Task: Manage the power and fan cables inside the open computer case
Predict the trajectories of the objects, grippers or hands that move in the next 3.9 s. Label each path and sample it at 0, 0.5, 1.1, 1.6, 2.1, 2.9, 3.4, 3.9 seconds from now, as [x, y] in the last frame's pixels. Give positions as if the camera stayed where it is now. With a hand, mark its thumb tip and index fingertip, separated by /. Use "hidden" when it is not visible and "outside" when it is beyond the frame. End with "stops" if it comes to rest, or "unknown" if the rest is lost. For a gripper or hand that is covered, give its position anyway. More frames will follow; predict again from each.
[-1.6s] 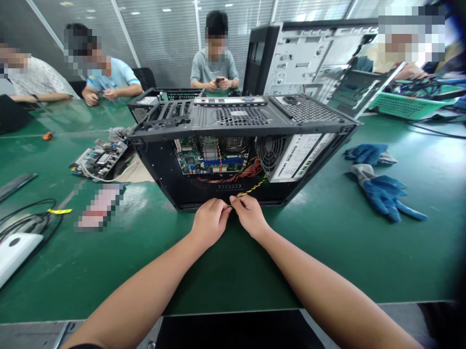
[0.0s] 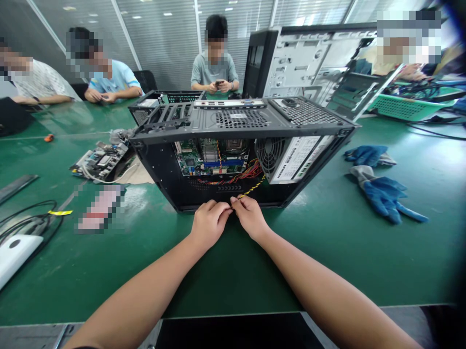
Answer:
left hand: [229, 209]/[229, 210] [226, 208]/[227, 211] [225, 208]/[227, 211] [226, 209]/[228, 213] [227, 210]/[228, 213] [228, 211]/[227, 214] [230, 211]/[225, 217] [230, 211]/[224, 217]

